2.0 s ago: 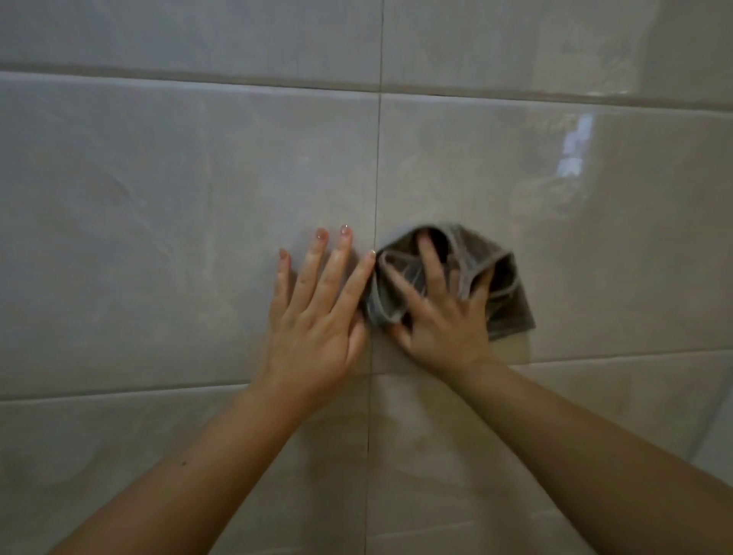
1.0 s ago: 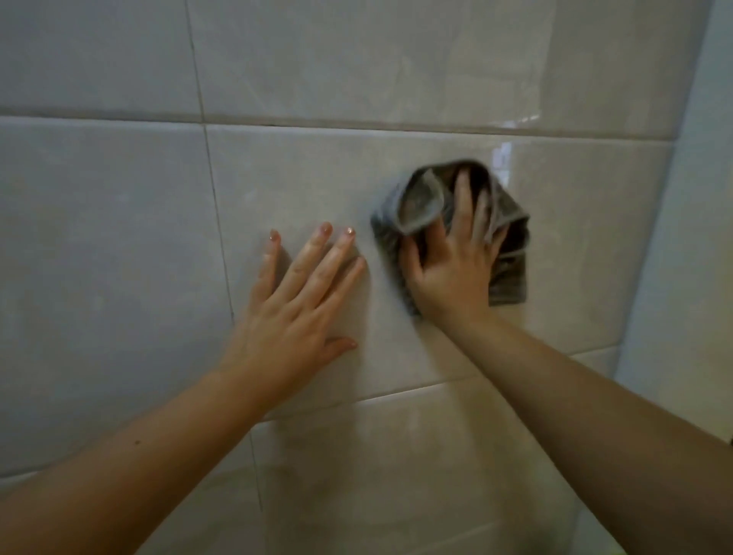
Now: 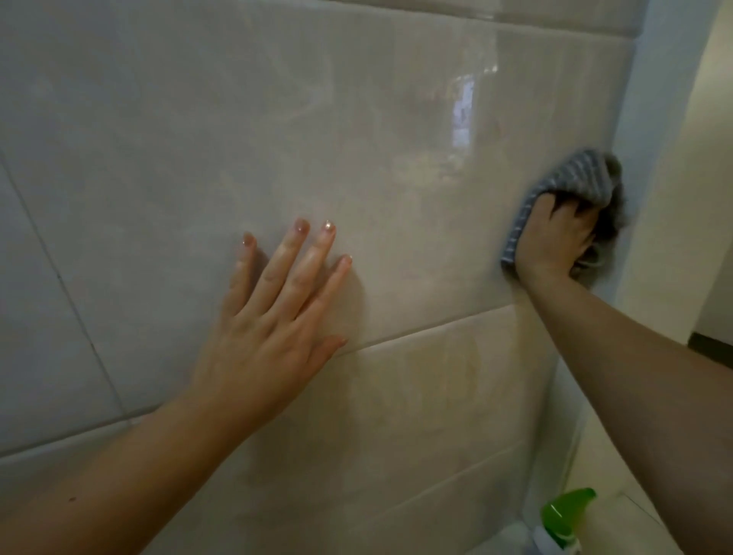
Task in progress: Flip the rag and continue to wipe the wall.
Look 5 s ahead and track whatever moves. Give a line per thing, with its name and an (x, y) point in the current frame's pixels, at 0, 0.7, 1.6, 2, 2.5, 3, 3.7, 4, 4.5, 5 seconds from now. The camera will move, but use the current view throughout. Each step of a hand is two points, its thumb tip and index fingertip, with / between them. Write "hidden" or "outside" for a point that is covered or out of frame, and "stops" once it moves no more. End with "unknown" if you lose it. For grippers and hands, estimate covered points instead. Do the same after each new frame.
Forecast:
gray striped rag: (569, 209) (337, 390) (499, 390) (533, 388) (537, 334) (459, 435) (368, 450) (381, 408) (221, 440) (188, 465)
left hand: (336, 324)/(330, 250) (217, 439)/(221, 383) (349, 415)/(351, 367) (346, 419)/(349, 370) (335, 425)/(337, 376) (296, 439)/(297, 386) (240, 450)/(229, 391) (70, 461)/(52, 395) (78, 470)/(77, 409) (30, 475)/(15, 414)
right hand: (548, 199)/(581, 196) (302, 379)/(350, 335) (485, 370)/(493, 365) (524, 373)/(530, 368) (526, 334)/(535, 320) (432, 427)/(429, 435) (333, 446)/(363, 416) (338, 400)/(380, 381) (151, 483)/(164, 425) (113, 496)/(121, 441)

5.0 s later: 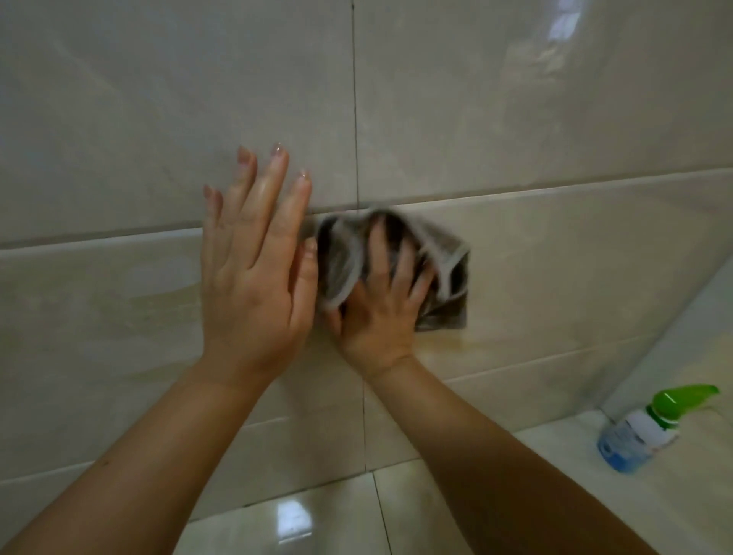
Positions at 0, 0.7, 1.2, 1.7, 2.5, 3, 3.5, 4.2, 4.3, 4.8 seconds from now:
gray striped rag: (393, 269) (424, 330) (402, 346) (401, 361) (488, 356) (312, 326) (354, 277) (206, 262) (215, 249) (102, 311)
left hand: (296, 233)/(289, 171) (351, 252)/(345, 197) (304, 240)/(295, 186) (291, 248)/(283, 195) (232, 271)/(224, 219) outside outside outside outside outside
right hand: (323, 286)/(341, 234) (371, 336)/(391, 290) (357, 381)/(359, 336) (366, 385)/(359, 355) (513, 342)/(521, 353) (342, 280)/(339, 286) (287, 258)/(342, 245) (147, 287)/(127, 219) (176, 259)/(169, 188) (55, 339)/(5, 287)

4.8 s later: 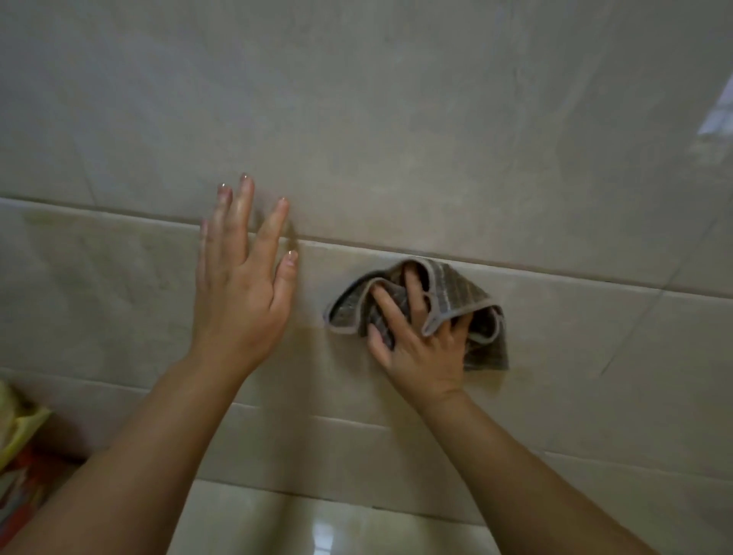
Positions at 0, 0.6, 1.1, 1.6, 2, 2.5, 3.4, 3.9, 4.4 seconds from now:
gray striped rag: (421, 310) (384, 307) (353, 293) (324, 294) (266, 290) (241, 282) (177, 238) (134, 213) (99, 217)
left hand: (282, 251)/(275, 199) (213, 265)/(199, 213) (184, 352)/(165, 306) (211, 391)/(196, 341) (191, 379)/(166, 340) (181, 378)/(158, 342) (132, 382)/(103, 344) (86, 387)/(47, 353) (56, 398)/(20, 369)
right hand: (373, 319)/(377, 276) (338, 322)/(336, 278) (312, 304)/(308, 258) (286, 324)/(263, 281) (234, 320)/(212, 278) (220, 318)/(191, 274) (147, 275)/(117, 228) (99, 260)/(68, 212) (74, 256)/(33, 209)

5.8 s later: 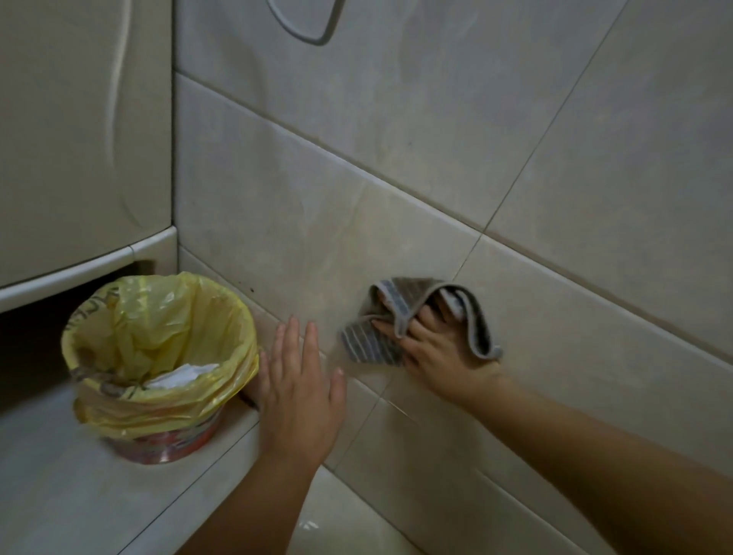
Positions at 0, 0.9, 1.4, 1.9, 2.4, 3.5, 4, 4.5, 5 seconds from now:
gray striped rag: (421, 320) (418, 274) (417, 362) (435, 407) (463, 431) (521, 470) (565, 488) (660, 484) (714, 508)
left hand: (334, 368)/(307, 327) (320, 389)/(302, 344) (322, 386)/(308, 342) (349, 385)/(333, 340) (385, 390)/(374, 342) (458, 432)/(447, 377) (502, 482)/(494, 420) (527, 498)/(521, 436) (545, 506)/(540, 443)
right hand: (404, 344)/(386, 313) (381, 301)/(367, 264) (404, 378)/(387, 354) (427, 410)/(410, 389) (454, 444)/(435, 417) (520, 493)/(500, 447) (539, 501)/(521, 455) (594, 487)/(611, 448) (648, 494)/(675, 456)

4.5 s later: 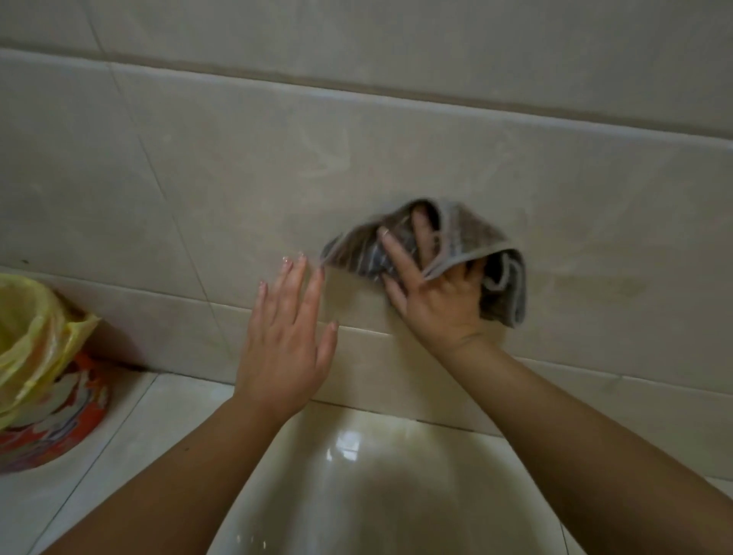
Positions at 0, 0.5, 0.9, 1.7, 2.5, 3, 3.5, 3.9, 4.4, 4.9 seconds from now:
gray striped rag: (433, 254) (466, 251) (549, 284) (602, 329) (617, 325) (445, 351) (449, 347) (353, 418) (385, 416) (433, 379)
left hand: (327, 321)/(310, 272) (343, 320)/(328, 269) (391, 321)/(381, 267) (435, 340)/(434, 281) (395, 326)/(389, 270) (416, 377)/(411, 305) (384, 355)/(408, 328) (372, 325)/(382, 346) (360, 325)/(370, 339) (437, 365)/(420, 336)
right hand: (389, 284)/(383, 243) (422, 267)/(424, 222) (496, 294)/(506, 253) (573, 297)/(664, 295) (613, 297)/(637, 320) (478, 338)/(456, 325) (471, 306)/(419, 324) (443, 310)/(410, 347) (422, 375)/(395, 367) (450, 331)/(426, 312)

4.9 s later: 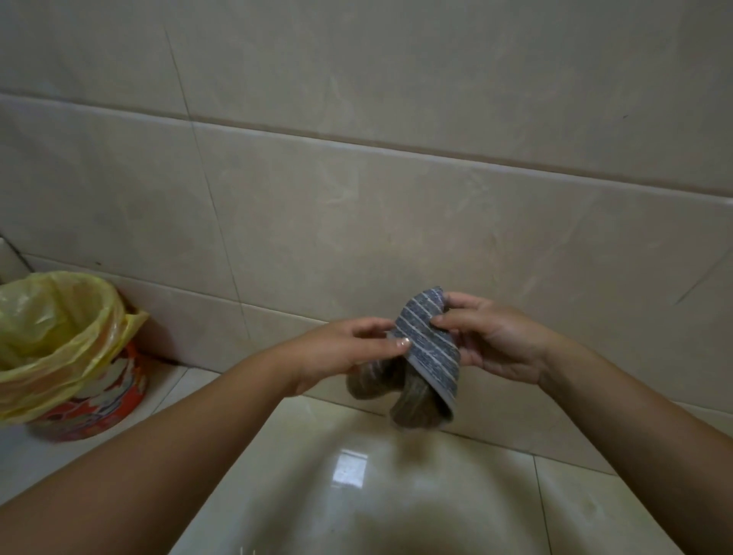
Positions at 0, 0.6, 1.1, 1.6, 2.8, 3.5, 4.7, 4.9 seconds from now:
gray striped rag: (415, 360) (405, 361) (398, 381) (427, 339) (447, 210) (322, 275) (179, 220) (217, 265)
left hand: (415, 346)/(409, 330) (407, 378)/(434, 339) (358, 305)/(404, 353) (386, 368)/(371, 318) (321, 234)/(313, 220) (229, 265)/(197, 236) (117, 289)/(92, 262) (115, 294)/(93, 266)
right hand: (428, 323)/(411, 309) (415, 295)/(400, 300) (430, 310)/(420, 325) (443, 324)/(434, 298) (387, 227)/(410, 182) (316, 289)/(292, 268) (167, 247)/(155, 229) (193, 263)/(183, 243)

